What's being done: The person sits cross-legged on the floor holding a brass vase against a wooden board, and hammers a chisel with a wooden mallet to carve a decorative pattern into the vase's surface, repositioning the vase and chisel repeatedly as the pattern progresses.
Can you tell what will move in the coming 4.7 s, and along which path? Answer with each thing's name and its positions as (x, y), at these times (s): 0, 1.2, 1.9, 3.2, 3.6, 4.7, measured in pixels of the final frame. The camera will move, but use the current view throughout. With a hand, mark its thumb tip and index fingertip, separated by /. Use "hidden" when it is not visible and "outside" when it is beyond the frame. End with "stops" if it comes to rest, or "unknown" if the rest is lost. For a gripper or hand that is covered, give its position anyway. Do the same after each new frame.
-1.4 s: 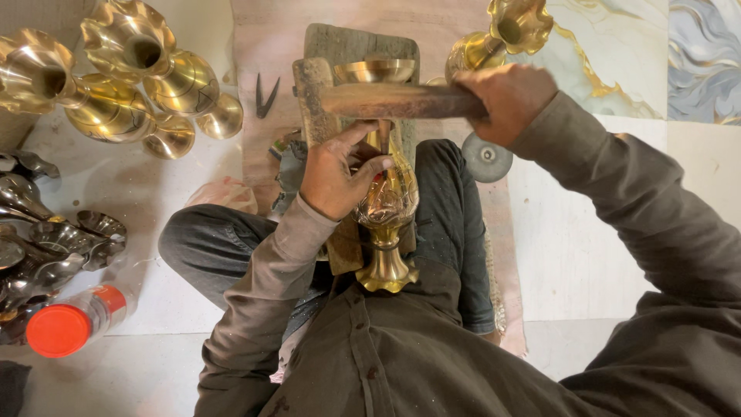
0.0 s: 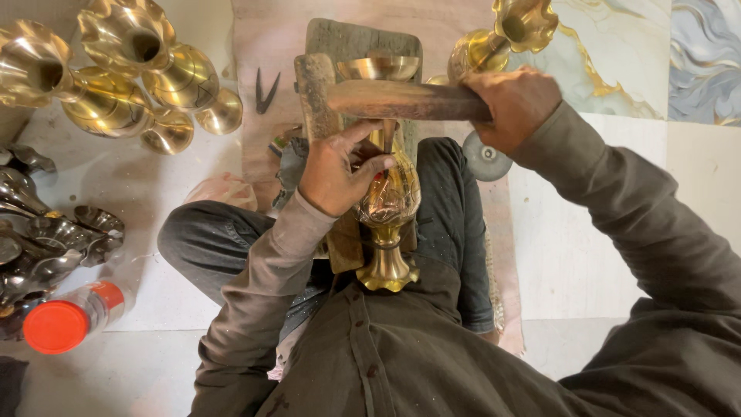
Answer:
wooden mallet stick: (410, 100) (411, 105) (426, 91) (444, 64) (423, 85) (449, 79)
right hand: (463, 117)/(462, 95) (460, 119)/(461, 99) (460, 124)/(457, 100) (450, 119)/(453, 104) (450, 122)/(457, 106) (449, 127)/(459, 113)

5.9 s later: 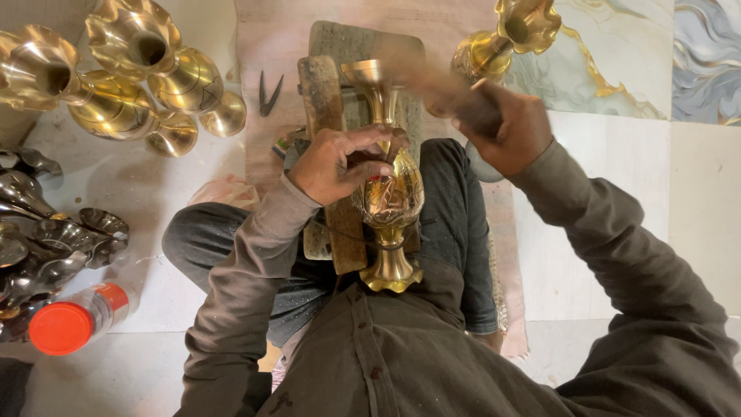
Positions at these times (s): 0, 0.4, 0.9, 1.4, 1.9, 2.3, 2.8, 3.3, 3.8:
wooden mallet stick: (440, 88) (416, 112) (421, 112) (433, 163) (431, 148) (428, 157) (447, 196) (444, 183) (506, 118)
small metal chisel: (394, 148) (392, 150) (387, 143) (335, 123) (339, 124) (349, 132) (406, 160) (395, 160) (398, 157)
left hand: (390, 171)/(398, 134) (387, 173)/(398, 137) (385, 166)/(394, 138) (349, 114)/(331, 84) (353, 117)/(336, 87) (357, 139)/(351, 114) (399, 181)/(417, 139) (390, 183)/(400, 138) (394, 178)/(407, 138)
right hand: (460, 122)/(464, 107) (464, 128)/(462, 106) (479, 142)/(478, 125) (398, 218)/(413, 183) (392, 199)/(395, 180) (399, 209)/(402, 197) (449, 240)/(464, 208) (473, 217)/(477, 170) (506, 169)/(513, 114)

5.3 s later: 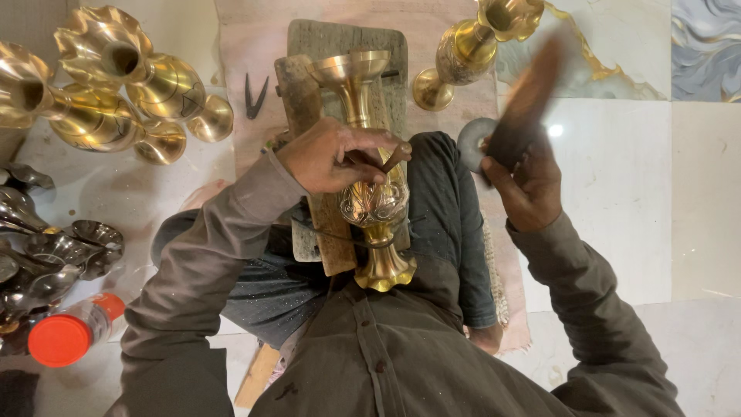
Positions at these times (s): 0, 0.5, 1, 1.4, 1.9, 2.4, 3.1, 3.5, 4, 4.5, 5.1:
wooden mallet stick: (527, 102) (459, 145) (446, 168) (457, 138) (432, 117) (419, 110) (427, 120) (439, 169) (422, 189) (436, 184) (429, 141)
small metal chisel: (394, 160) (385, 141) (384, 147) (383, 140) (380, 144) (381, 144) (382, 146) (321, 130) (334, 138) (380, 137) (348, 158)
left hand: (376, 175)/(404, 142) (384, 164)/(384, 155) (379, 173)/(391, 128) (377, 167)/(379, 119) (378, 165)/(379, 128) (380, 167)/(390, 128) (376, 169)/(392, 134) (342, 148)/(338, 107) (355, 161)/(350, 122) (382, 162)/(387, 125) (366, 170)/(342, 143)
right hand: (489, 162)/(506, 116) (485, 181)/(486, 133) (464, 210)/(463, 162) (491, 168)/(486, 126) (481, 147)/(472, 103) (469, 143)/(463, 95) (471, 155)/(466, 117) (445, 217)/(454, 171) (434, 228)/(445, 185) (435, 231)/(446, 191) (477, 132)/(483, 120)

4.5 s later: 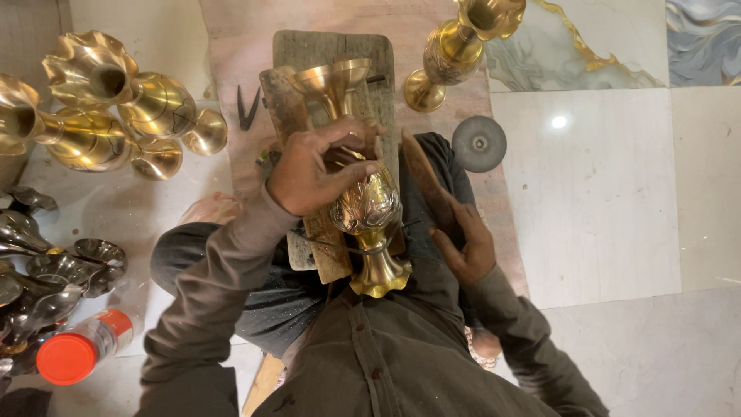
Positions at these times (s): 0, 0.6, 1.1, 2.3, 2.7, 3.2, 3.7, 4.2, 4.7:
wooden mallet stick: (431, 185) (421, 142) (354, 60) (360, 94) (367, 119) (363, 115) (363, 109) (362, 99) (362, 87)
small metal chisel: (369, 142) (338, 165) (345, 164) (348, 161) (352, 161) (352, 159) (353, 155) stops
left hand: (372, 167)/(376, 130) (357, 176)/(332, 150) (355, 178)/(334, 147) (359, 176)/(341, 142) (357, 176)/(344, 141) (362, 174)/(349, 143) (362, 174)/(351, 143) (364, 174)/(350, 143) (365, 172)/(352, 135)
right hand: (433, 233)/(442, 192) (469, 132)/(474, 119) (438, 83)/(416, 64) (423, 99)/(410, 77) (433, 99)/(415, 80) (427, 99)/(421, 87) (423, 103)/(415, 82) (422, 107)/(416, 85) (424, 111)/(415, 85)

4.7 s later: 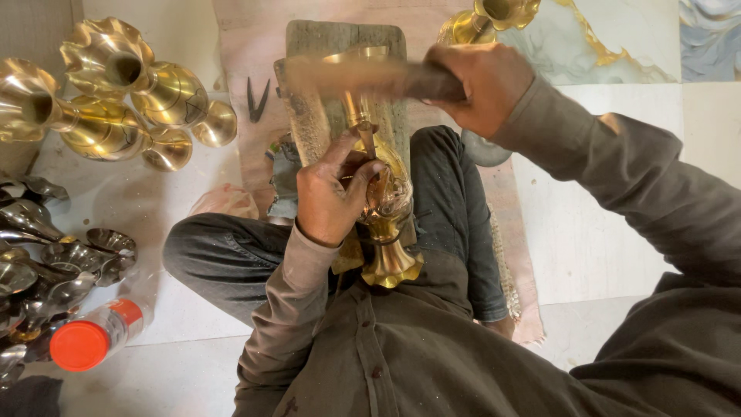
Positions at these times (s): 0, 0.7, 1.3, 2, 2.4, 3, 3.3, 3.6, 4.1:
wooden mallet stick: (375, 79) (383, 95) (420, 45) (406, 105) (437, 180) (440, 179) (447, 171) (441, 173) (465, 119)
small metal chisel: (368, 142) (372, 141) (375, 143) (346, 154) (297, 140) (331, 124) (383, 124) (399, 129) (405, 133)
left hand: (377, 164)/(365, 126) (382, 164)/(366, 129) (378, 167)/(366, 132) (365, 155)/(359, 134) (317, 150)/(300, 131) (349, 140)/(342, 125) (383, 150)/(394, 116) (390, 159)/(411, 119) (392, 160)/(419, 126)
right hand: (437, 103)/(429, 76) (439, 104)/(431, 72) (432, 104)/(435, 77) (460, 118)/(465, 104) (439, 206)/(449, 189) (438, 217)/(447, 199) (445, 218)/(460, 191) (452, 212)/(462, 181) (475, 152)/(484, 128)

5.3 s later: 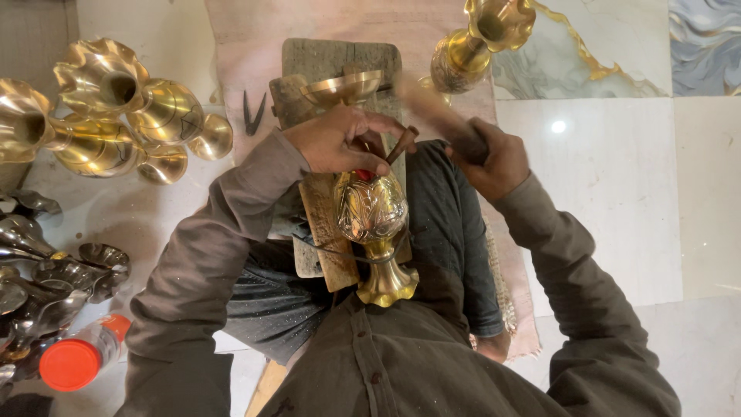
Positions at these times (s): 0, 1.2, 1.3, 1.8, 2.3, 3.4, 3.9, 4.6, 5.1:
wooden mallet stick: (442, 118) (464, 102) (481, 82) (451, 111) (426, 119) (471, 81) (482, 69) stops
left hand: (389, 173)/(414, 140) (386, 171)/(411, 142) (387, 172)/(413, 143) (384, 171)/(411, 142) (383, 169)/(402, 137) (380, 169)/(400, 137) (380, 169)/(402, 140) (379, 168)/(402, 139) (376, 168)/(398, 133)
right hand: (448, 151)/(460, 136) (447, 142)/(452, 129) (445, 146)/(451, 135) (442, 149)/(449, 138) (443, 150)/(448, 130) (439, 131)/(445, 119) (444, 130)/(451, 120) (446, 129)/(451, 119) (447, 123)/(456, 115)

